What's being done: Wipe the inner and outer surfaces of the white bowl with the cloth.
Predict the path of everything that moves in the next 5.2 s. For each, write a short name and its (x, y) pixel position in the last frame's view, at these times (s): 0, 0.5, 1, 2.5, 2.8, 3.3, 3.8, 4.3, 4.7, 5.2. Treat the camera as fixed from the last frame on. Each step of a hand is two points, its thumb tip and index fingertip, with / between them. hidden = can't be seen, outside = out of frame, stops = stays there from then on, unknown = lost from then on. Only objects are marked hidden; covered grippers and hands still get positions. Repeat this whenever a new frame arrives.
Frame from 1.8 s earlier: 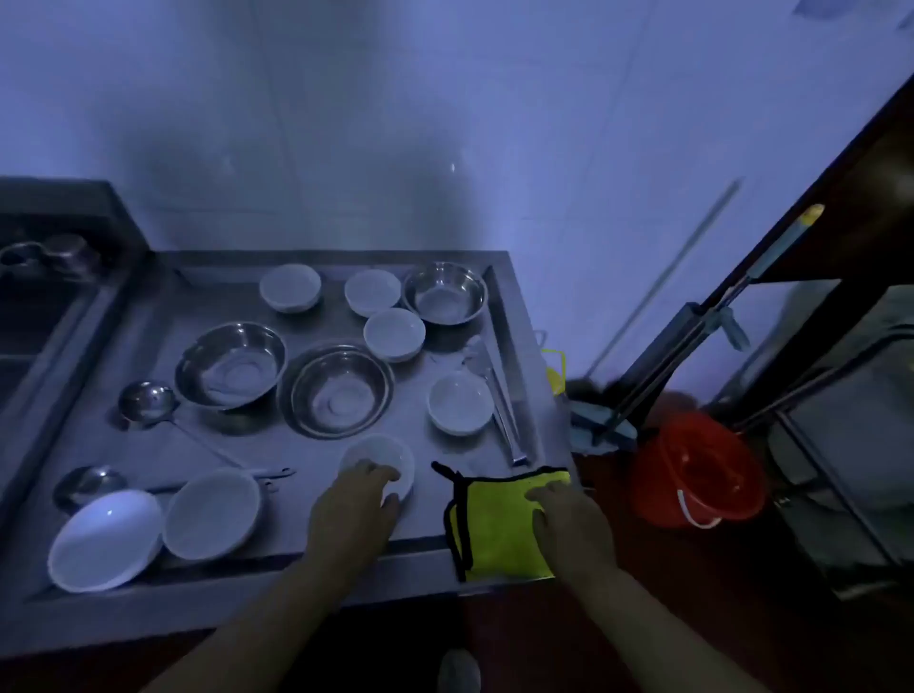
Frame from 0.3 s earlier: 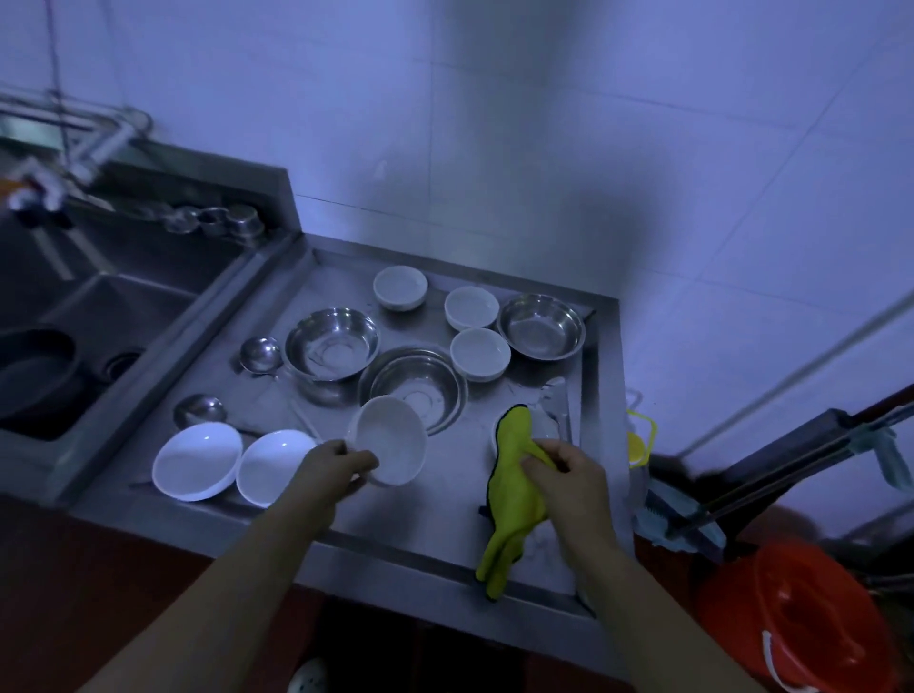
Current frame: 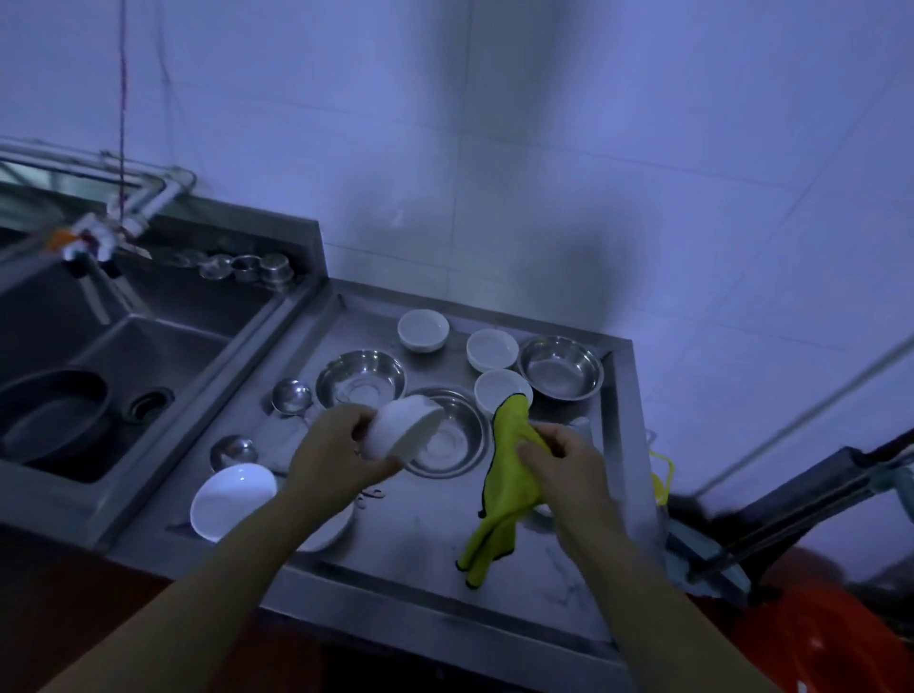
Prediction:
yellow cloth with black trim: (504, 486) (373, 393) (277, 333) (245, 357) (255, 349) (264, 385) (254, 352) (263, 335) (281, 353) (286, 367)
white bowl: (404, 429) (306, 350) (238, 306) (220, 304) (225, 293) (241, 329) (280, 298) (286, 284) (276, 317) (280, 326)
left hand: (400, 463)/(382, 430) (299, 382)/(279, 336) (218, 303)/(228, 301) (211, 262)/(256, 254) (209, 256)/(243, 233) (242, 290)/(285, 281) (235, 265)/(258, 235) (241, 276)/(250, 235) (247, 279)/(299, 256) (254, 290)/(300, 284)
right hand: (518, 444)/(523, 427) (378, 349)/(404, 328) (207, 374)/(253, 299) (231, 373)/(213, 328) (238, 380)/(230, 315) (269, 374)/(245, 352) (246, 347)/(224, 313) (255, 327)/(229, 295) (285, 355)/(258, 340) (295, 367)/(255, 352)

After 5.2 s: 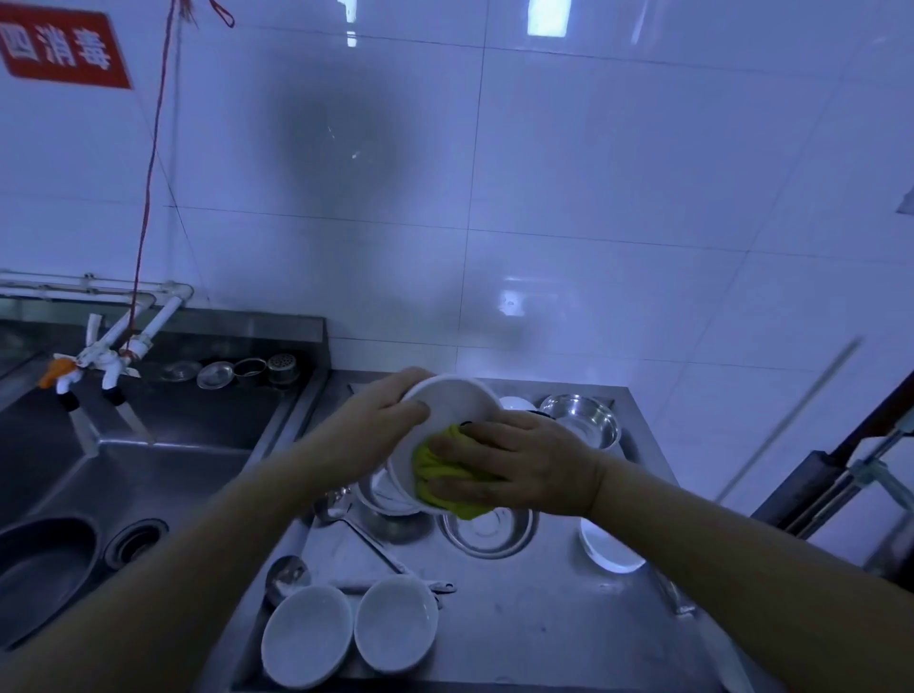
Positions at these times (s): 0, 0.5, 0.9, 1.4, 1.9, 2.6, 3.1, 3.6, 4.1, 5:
yellow cloth with black trim: (453, 470) (444, 458) (451, 468) (457, 455) (450, 465) (522, 423) (496, 421) (485, 419) (484, 425) (466, 421)
white bowl: (444, 433) (455, 402) (436, 429) (438, 420) (446, 409) (462, 420) (469, 397) (458, 407) (446, 406) (435, 394)
left hand: (430, 404)/(453, 391) (417, 395)/(437, 362) (422, 392)/(451, 385) (424, 390)/(451, 373) (429, 382)/(445, 372) (437, 439)/(440, 441) (476, 417)/(492, 404) (462, 421)/(480, 413) (422, 416)/(443, 401) (435, 397)/(454, 382)
right hand: (453, 469)/(433, 462) (437, 452)/(421, 425) (445, 468)/(428, 449) (442, 425)/(441, 412) (447, 457)/(438, 428) (527, 417)/(532, 366) (490, 396)/(480, 352) (467, 375)/(446, 354) (480, 381)/(478, 340) (474, 370)/(476, 350)

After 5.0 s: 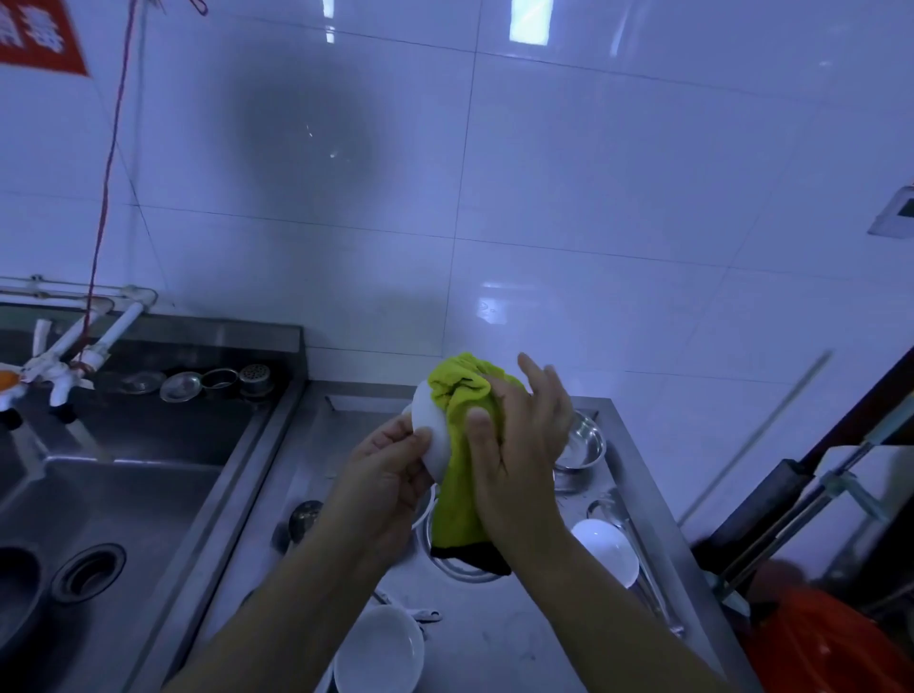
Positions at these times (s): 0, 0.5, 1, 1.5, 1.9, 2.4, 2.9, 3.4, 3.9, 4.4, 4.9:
yellow cloth with black trim: (466, 457) (488, 470) (476, 485) (484, 473) (497, 467) (505, 459) (500, 441) (500, 440) (498, 464) (518, 512) (594, 526)
white bowl: (431, 426) (443, 441) (441, 416) (453, 424) (448, 432) (453, 415) (458, 407) (448, 403) (466, 407) (463, 443) (520, 458)
left hand: (431, 429)/(451, 413) (429, 435)/(446, 420) (413, 411)/(428, 406) (429, 432)/(451, 424) (421, 430)/(447, 415) (410, 410)/(429, 406) (421, 400)/(439, 398) (442, 368)/(448, 378) (423, 394)/(458, 387) (414, 416)/(441, 414) (494, 436)/(512, 436)
right hand: (476, 403)/(475, 377) (477, 395)/(463, 361) (469, 464)/(455, 429) (503, 429)/(482, 393) (480, 409)/(465, 378) (501, 401)/(489, 379) (514, 360)/(492, 332) (472, 397)/(486, 329) (509, 407)/(526, 353) (531, 461)/(531, 413) (575, 491)/(560, 456)

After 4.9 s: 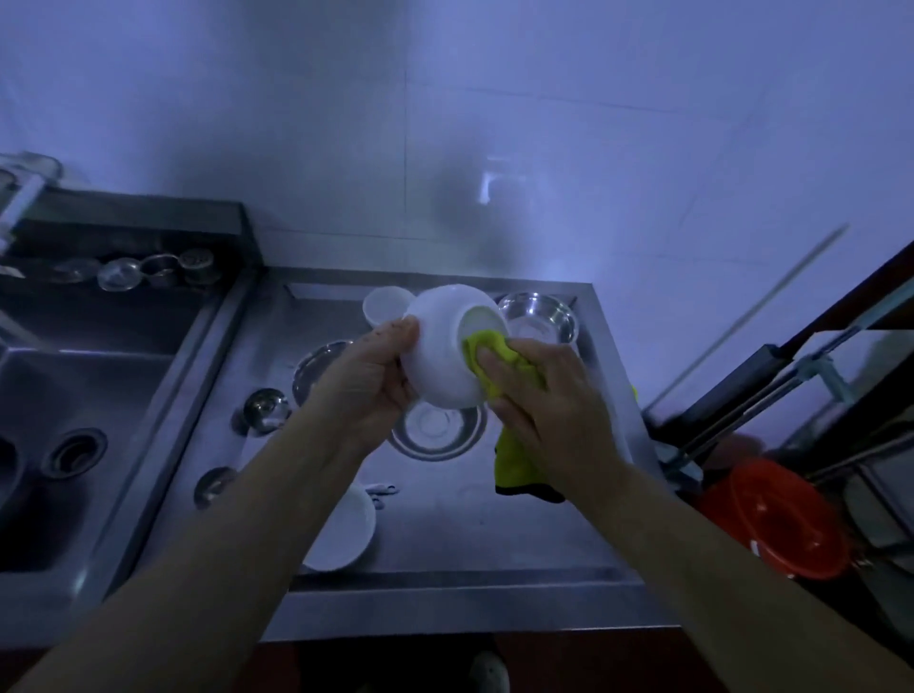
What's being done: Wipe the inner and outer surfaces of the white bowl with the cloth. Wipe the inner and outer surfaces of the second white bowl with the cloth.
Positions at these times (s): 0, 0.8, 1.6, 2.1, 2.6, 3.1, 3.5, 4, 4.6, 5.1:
yellow cloth with black trim: (514, 417) (697, 491) (691, 463) (664, 448) (550, 425) (310, 398) (249, 425) (289, 382) (316, 394) (306, 340)
white bowl: (453, 346) (545, 512) (537, 507) stops
white bowl: (362, 451) (362, 451) (646, 391) (595, 390) (407, 405) (258, 349) (242, 324) (271, 300) (302, 293) (313, 269)
left hand: (414, 321)/(435, 321) (541, 577)/(541, 561) (547, 443)/(532, 447) (511, 435)/(507, 427) (383, 453)/(363, 417) (229, 374)/(216, 367) (157, 314)/(170, 327) (175, 280)/(207, 288) (218, 265)/(252, 264) (246, 247)/(270, 226)
right hand: (495, 381)/(487, 343) (705, 442)/(699, 414) (697, 425)/(691, 398) (662, 410)/(658, 383) (540, 378)/(531, 346) (287, 390)/(285, 362) (195, 421)/(188, 374) (244, 370)/(243, 355) (249, 378)/(255, 346) (285, 328)/(271, 312)

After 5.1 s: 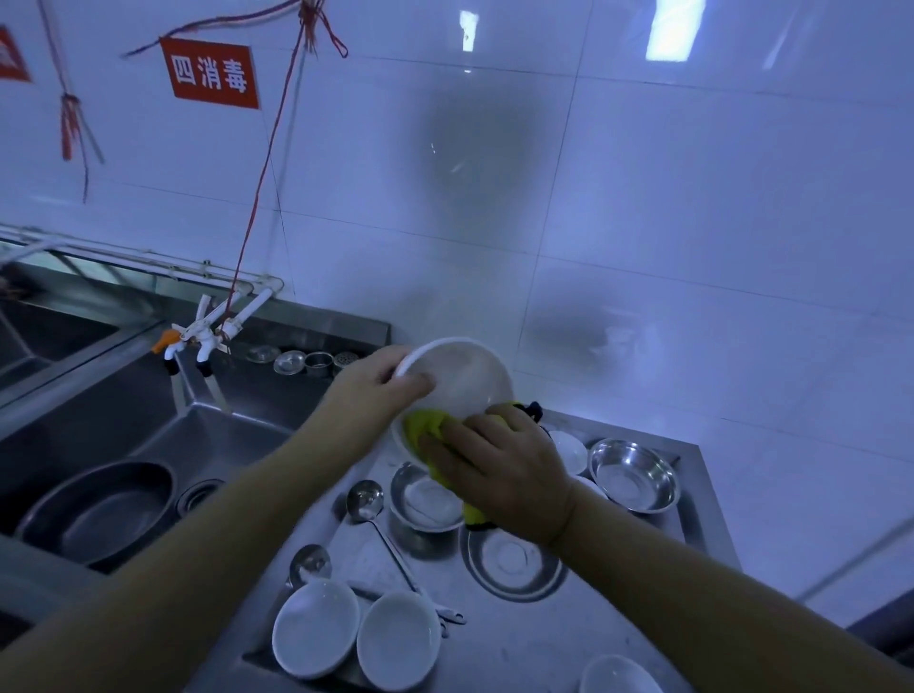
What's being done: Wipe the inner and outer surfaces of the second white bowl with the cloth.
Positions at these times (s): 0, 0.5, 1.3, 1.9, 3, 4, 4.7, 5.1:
yellow cloth with black trim: (446, 450) (453, 462) (456, 491) (494, 487) (513, 491) (541, 449) (529, 447) (487, 432)
white bowl: (453, 394) (440, 426) (452, 392) (444, 424) (447, 435) (488, 405) (481, 387) (463, 380)
left hand: (431, 380)/(444, 367) (429, 392)/(456, 376) (424, 395)/(428, 367) (428, 382)/(448, 366) (430, 502)/(445, 488) (445, 416)/(469, 390) (446, 392)/(469, 366) (468, 382)/(484, 373)
right hand: (434, 438)/(427, 424) (441, 458)/(438, 452) (422, 444)/(421, 419) (436, 433)/(436, 398) (490, 464)/(473, 434) (550, 365)/(535, 337) (527, 385)/(518, 353) (489, 364)/(485, 324)

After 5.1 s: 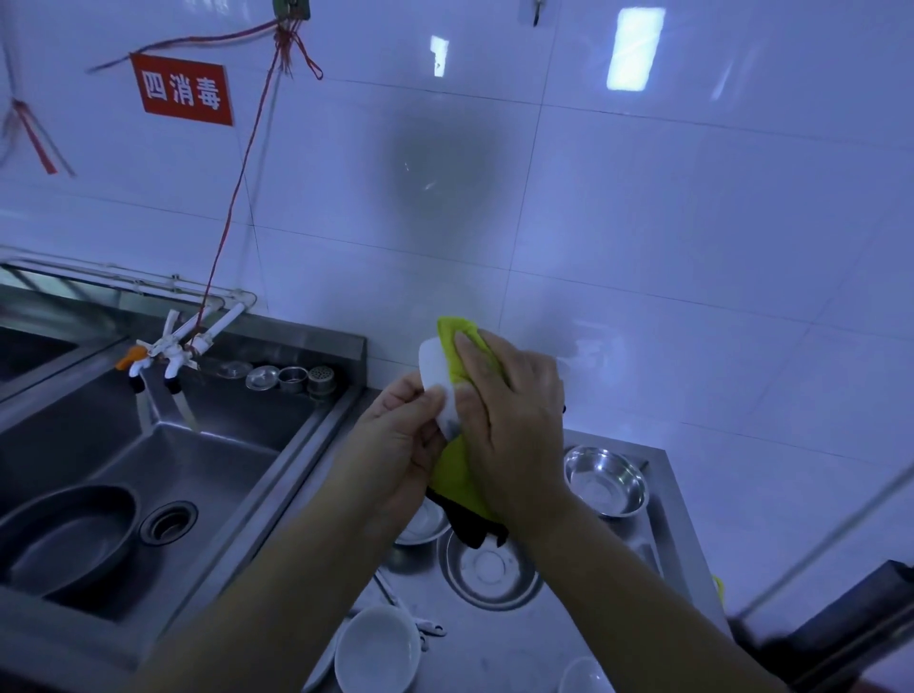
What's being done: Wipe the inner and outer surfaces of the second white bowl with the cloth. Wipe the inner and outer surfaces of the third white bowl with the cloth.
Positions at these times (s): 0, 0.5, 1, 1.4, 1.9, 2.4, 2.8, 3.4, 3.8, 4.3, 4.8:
yellow cloth with black trim: (463, 436) (481, 448) (499, 453) (499, 439) (542, 464) (732, 641) outside (703, 664) (576, 630) (535, 619) (484, 596)
white bowl: (440, 387) (451, 390) (462, 389) (460, 398) (507, 417) (588, 592) (606, 683) outside stops
white bowl: (378, 650) (378, 650) (378, 650) (378, 650) (378, 650) (378, 650) (378, 650) (378, 650) (378, 650) (396, 640) (341, 504)
left hand: (444, 389)/(459, 380) (425, 394)/(445, 385) (424, 391)/(453, 375) (417, 385)/(442, 391) (469, 401)/(487, 413) (590, 584)/(597, 601) outside outside (362, 688)/outside (374, 680)/(374, 668) (329, 543)/(314, 506)
right hand: (464, 371)/(460, 334) (497, 390)/(483, 356) (534, 390)/(516, 356) (517, 360)/(492, 326) (571, 385)/(554, 359) (745, 557)/(729, 533) (787, 616)/(771, 593) (701, 574)/(683, 554) (567, 546)/(555, 528) (530, 540)/(520, 520) (478, 515)/(467, 498)

